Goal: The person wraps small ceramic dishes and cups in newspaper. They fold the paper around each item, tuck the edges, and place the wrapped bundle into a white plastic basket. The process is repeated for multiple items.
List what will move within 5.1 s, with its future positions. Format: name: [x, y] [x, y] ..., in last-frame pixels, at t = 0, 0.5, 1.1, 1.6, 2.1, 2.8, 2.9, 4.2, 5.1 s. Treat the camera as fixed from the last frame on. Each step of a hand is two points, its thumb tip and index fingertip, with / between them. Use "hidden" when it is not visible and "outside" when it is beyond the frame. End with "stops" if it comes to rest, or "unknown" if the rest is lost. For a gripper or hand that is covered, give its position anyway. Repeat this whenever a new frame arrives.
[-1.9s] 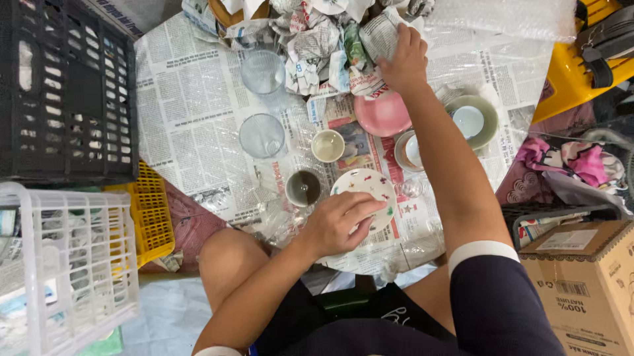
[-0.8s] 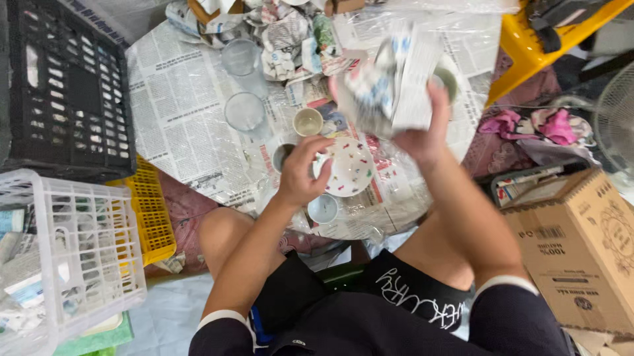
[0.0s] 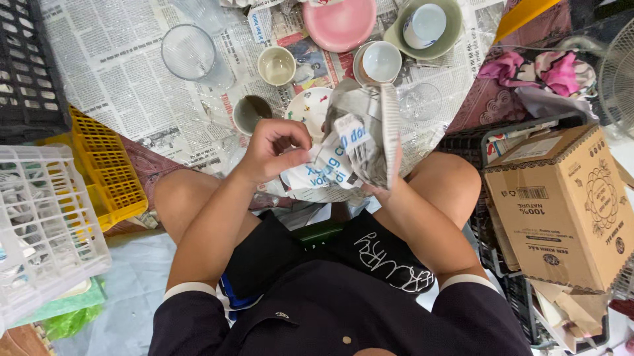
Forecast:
white ceramic cup with black lettering: hidden hidden hidden hidden [343, 152] [321, 162] [322, 163] [329, 173] [217, 173]
newspaper sheet with blue headline: [352, 143] [366, 142] [345, 140] [351, 143] [348, 154] [322, 163] [320, 165] [330, 170] [325, 165]
left hand: [308, 157]/[304, 153] [299, 198]/[301, 199] [346, 164]/[339, 121] [333, 158]/[343, 139] [310, 139]/[318, 124] [297, 135]/[295, 127] [296, 139]/[297, 123] [321, 166]/[327, 169] [228, 210]/[217, 136]
right hand: [383, 119]/[345, 110] [400, 110]/[355, 99] [380, 129]/[342, 110] [393, 141]/[355, 107] [411, 129]/[350, 100] [367, 137]/[325, 127] [345, 152]/[329, 122] [357, 133]/[334, 135] [353, 121]/[334, 125]

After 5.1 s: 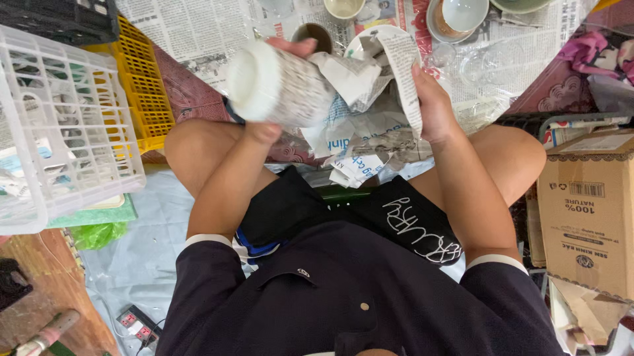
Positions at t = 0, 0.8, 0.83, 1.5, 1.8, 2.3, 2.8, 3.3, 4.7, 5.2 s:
white ceramic cup with black lettering: [277, 87] [210, 9] [215, 10] [238, 24] [244, 26] stops
newspaper sheet with blue headline: [374, 114] [358, 133] [358, 132] [344, 135] [349, 127] [364, 77] [376, 74] [498, 38] [394, 87] [377, 92]
newspaper piece with blue-grey picture: [337, 119] [306, 137] [305, 135] [290, 120] [289, 122] [316, 90] [335, 90] [321, 73] [303, 122] [303, 122]
left hand: [281, 131]/[282, 45] [238, 26]/outside [241, 29]/outside [260, 42]/outside [255, 56]/outside [340, 89]/[332, 40] [364, 96]/[360, 48] [308, 57]/[294, 28] [336, 138]/[333, 133] [340, 124]/[331, 97]
right hand: [418, 68]/[394, 70] [386, 91]/[365, 91] [385, 91]/[365, 91] [372, 88]/[351, 90] [387, 81]/[367, 77] [421, 92]/[424, 35] [362, 117]/[402, 56] [503, 63]/[493, 30] [432, 86]/[426, 36] [409, 107]/[426, 33]

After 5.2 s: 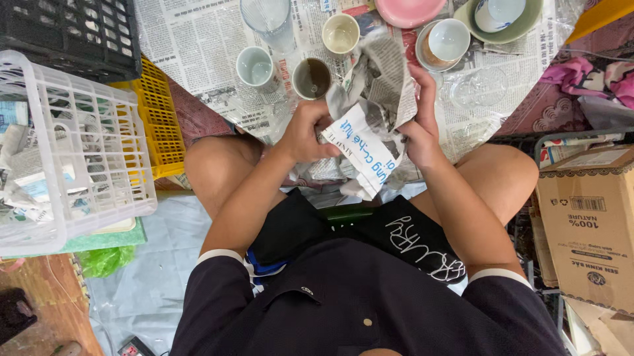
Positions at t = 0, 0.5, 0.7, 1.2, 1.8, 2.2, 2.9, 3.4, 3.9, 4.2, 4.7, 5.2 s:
newspaper sheet with blue headline: [371, 119] [379, 94] [349, 90] [322, 85] [296, 179] [305, 137] [341, 80] [349, 95] [345, 115] [362, 80] [362, 132] [363, 135]
left hand: [340, 149]/[331, 125] [350, 127]/[353, 113] [339, 142]/[343, 127] [260, 94]/[265, 74] [281, 149]/[330, 122] [269, 121]/[299, 89] [289, 79]/[291, 66] [325, 112]/[322, 103] [325, 110]/[321, 101] [316, 104]/[312, 104] [297, 107]/[314, 103] [284, 122]/[317, 116]
right hand: [402, 131]/[411, 67] [373, 151]/[426, 77] [365, 134]/[372, 106] [407, 90]/[418, 76] [332, 169]/[317, 144] [355, 139]/[350, 121] [388, 117]/[390, 90] [386, 114]/[387, 91] [391, 103]/[391, 93] [403, 99]/[401, 96] [408, 97]/[407, 99] [412, 95]/[398, 92]

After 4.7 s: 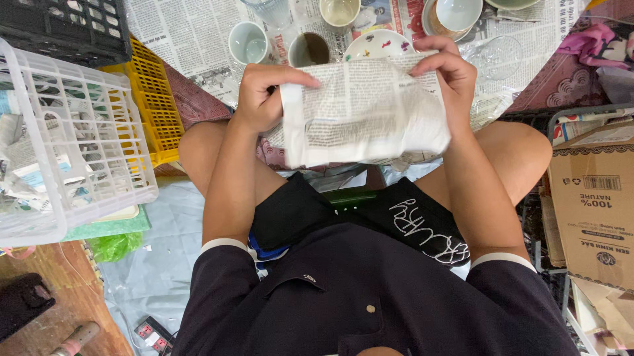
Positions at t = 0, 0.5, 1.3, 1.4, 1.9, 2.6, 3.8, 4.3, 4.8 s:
newspaper sheet with blue headline: [365, 111] [365, 114] [371, 121] [368, 117] [356, 106] [354, 150] [377, 143] [372, 145] [368, 91]
left hand: [294, 85]/[312, 80] [280, 102]/[315, 94] [324, 102]/[319, 97] [318, 95]/[309, 90] [304, 98]/[290, 92] [346, 133]/[340, 118] [359, 140]/[346, 132] [345, 143]/[320, 133] [343, 94]/[342, 88]
right hand: [415, 70]/[414, 73] [419, 68]/[405, 66] [440, 73]/[481, 28] [428, 89]/[461, 24] [403, 88]/[420, 56] [383, 122]/[388, 113] [400, 96]/[400, 95] [395, 96]/[408, 90] [397, 95]/[422, 29]

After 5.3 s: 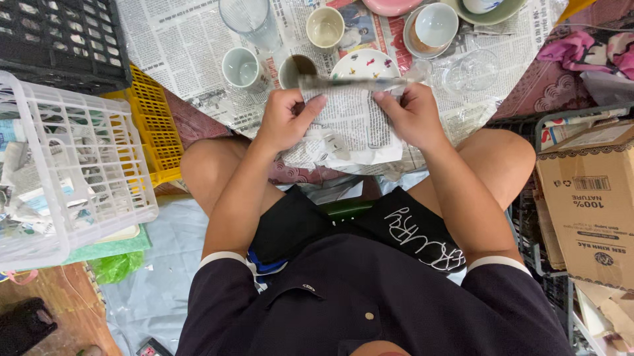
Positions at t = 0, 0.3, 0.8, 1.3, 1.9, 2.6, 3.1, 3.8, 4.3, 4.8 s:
newspaper sheet with blue headline: [357, 119] [364, 110] [356, 123] [356, 121] [358, 120] [369, 115] [368, 111] [362, 99] [363, 114] [358, 120]
left hand: [323, 101]/[320, 106] [315, 105]/[323, 90] [304, 113]/[316, 118] [321, 106]/[320, 88] [328, 109]/[324, 104] [333, 116]/[325, 109] [340, 111]/[329, 117] [334, 102]/[326, 108] [327, 114]/[336, 99] [315, 118]/[327, 123]
right hand: [379, 97]/[377, 99] [382, 110]/[381, 87] [392, 100]/[383, 104] [380, 106]/[379, 97] [379, 100]/[389, 58] [400, 82]/[403, 77] [380, 108]/[390, 79] [375, 99]/[371, 93] [380, 102]/[377, 92] [390, 109]/[375, 115]

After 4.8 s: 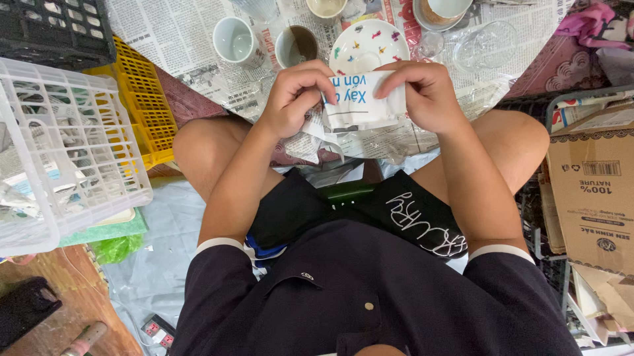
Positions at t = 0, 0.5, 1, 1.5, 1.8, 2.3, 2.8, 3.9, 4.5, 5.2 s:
newspaper sheet with blue headline: [364, 99] [354, 103] [351, 97] [353, 95] [355, 95] [354, 103] [353, 104] [20, 180] hidden hidden
newspaper piece with blue-grey picture: [311, 140] [311, 140] [311, 140] [311, 140] [311, 140] [311, 140] [311, 140] [210, 204] [221, 204] [356, 106]
left hand: [317, 95]/[329, 101] [337, 83]/[336, 81] [343, 89]/[341, 77] [336, 84]/[337, 75] [331, 84]/[336, 77] [340, 96]/[342, 90] [338, 94]/[341, 88] [38, 198]/outside outside [325, 144]/[331, 116]
right hand: [398, 86]/[382, 93] [393, 116]/[371, 99] [363, 88]/[363, 73] [377, 74]/[371, 70] [379, 73]/[372, 68] [378, 77]/[367, 78] [377, 82]/[367, 80] [278, 194]/[268, 170] [285, 198]/[272, 172] [380, 120]/[378, 79]

